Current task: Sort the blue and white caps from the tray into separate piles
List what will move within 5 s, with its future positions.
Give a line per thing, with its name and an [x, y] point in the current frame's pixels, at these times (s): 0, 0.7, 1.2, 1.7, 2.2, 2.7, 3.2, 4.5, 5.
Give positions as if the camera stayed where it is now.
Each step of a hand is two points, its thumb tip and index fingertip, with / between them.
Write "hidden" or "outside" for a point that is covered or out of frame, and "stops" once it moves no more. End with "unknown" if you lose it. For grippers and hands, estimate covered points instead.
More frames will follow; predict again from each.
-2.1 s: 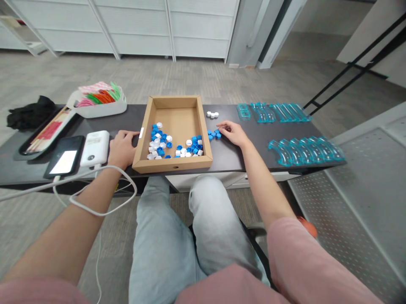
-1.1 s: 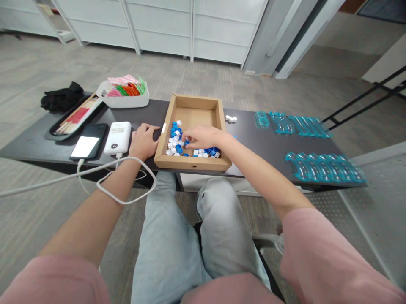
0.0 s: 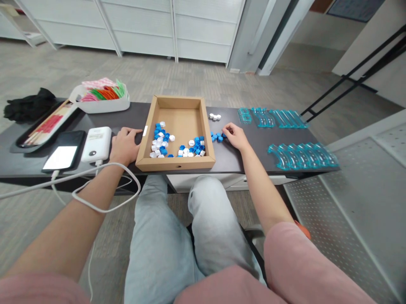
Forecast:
white cap: [172, 138] [172, 138] [172, 138] [172, 138] [172, 138] [172, 137] [187, 121] [218, 120] [218, 120]
right hand: [220, 129]/[223, 132] [222, 130]/[222, 130] [224, 128]/[224, 128] [214, 137]/[217, 132] [218, 129]/[222, 129] [172, 138]/[171, 133] [182, 125]/[181, 122] [221, 124]/[223, 122] [176, 138]/[171, 133]

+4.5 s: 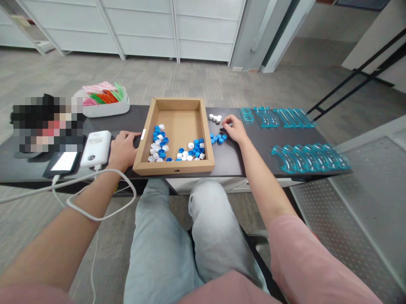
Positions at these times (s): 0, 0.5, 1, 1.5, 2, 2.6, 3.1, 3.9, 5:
blue cap: [166, 140] [166, 140] [175, 145] [227, 128] [224, 135] [222, 137] [224, 136] [224, 139] hidden
right hand: [222, 125]/[224, 123] [175, 140]/[170, 136] [180, 147]/[172, 144] [224, 127]/[231, 124] [221, 131]/[224, 131] [218, 132]/[215, 130] [220, 130]/[223, 131] [222, 122]/[224, 122] [206, 115]/[205, 112]

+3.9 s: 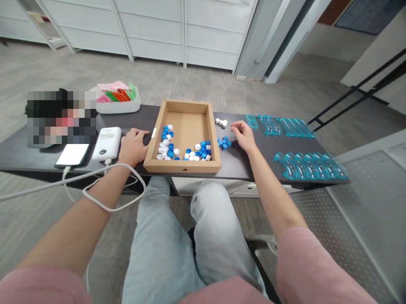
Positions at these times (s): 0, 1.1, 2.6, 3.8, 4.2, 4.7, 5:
white cap: hidden [217, 120] [222, 124] stops
right hand: [229, 127]/[231, 127] [214, 119]/[213, 116] [222, 125]/[221, 124] [232, 135]/[232, 133] [230, 137]/[236, 135] [231, 141]/[231, 139] [232, 138]/[232, 137]

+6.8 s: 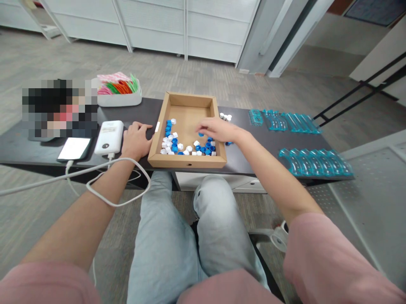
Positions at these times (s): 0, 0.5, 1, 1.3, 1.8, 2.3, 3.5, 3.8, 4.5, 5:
blue cap: [201, 133] [243, 132] [239, 137] [237, 138] [237, 138] [237, 138] [237, 138] [237, 138] [237, 138] hidden
white cap: hidden hidden hidden hidden hidden hidden [247, 110] [232, 120] stops
right hand: [198, 132]/[195, 134] [243, 129]/[240, 130] [237, 134]/[235, 134] [233, 137]/[234, 136] [236, 133]/[237, 135] [238, 127]/[241, 128] [244, 104]/[250, 109] [229, 117]/[236, 118] [236, 115]/[239, 117] [194, 118]/[197, 116]

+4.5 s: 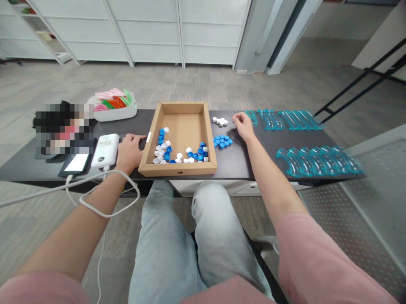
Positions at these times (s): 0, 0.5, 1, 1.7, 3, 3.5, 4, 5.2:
white cap: [167, 143] [167, 143] [173, 135] [231, 124] [230, 121] stops
blue cap: hidden hidden hidden hidden hidden [167, 142] [240, 131] [234, 140]
right hand: [230, 117]/[233, 119] [185, 124]/[189, 123] [171, 140]/[173, 136] [228, 126]/[231, 119] [172, 134]/[172, 131] [170, 145]/[170, 142] [236, 133]/[244, 130] [233, 135]/[233, 135]

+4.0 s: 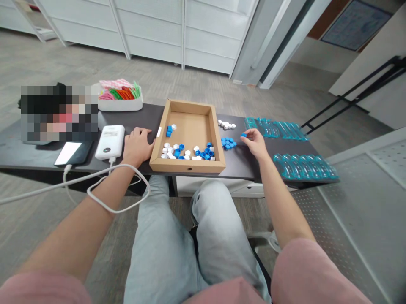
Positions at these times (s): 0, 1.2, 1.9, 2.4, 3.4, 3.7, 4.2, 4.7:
blue cap: [244, 135] [237, 142] stops
left hand: [155, 140]/[150, 132] [160, 141]/[148, 131] [156, 138]/[147, 131] [153, 140]/[150, 132] [153, 138]/[146, 132] [148, 138]/[144, 132] [146, 139]/[144, 132] [151, 139]/[145, 132]
right hand: [239, 137]/[245, 134] [235, 138]/[234, 138] [237, 139]/[239, 141] [206, 143]/[206, 143] [230, 131]/[234, 130] [231, 133]/[231, 131] stops

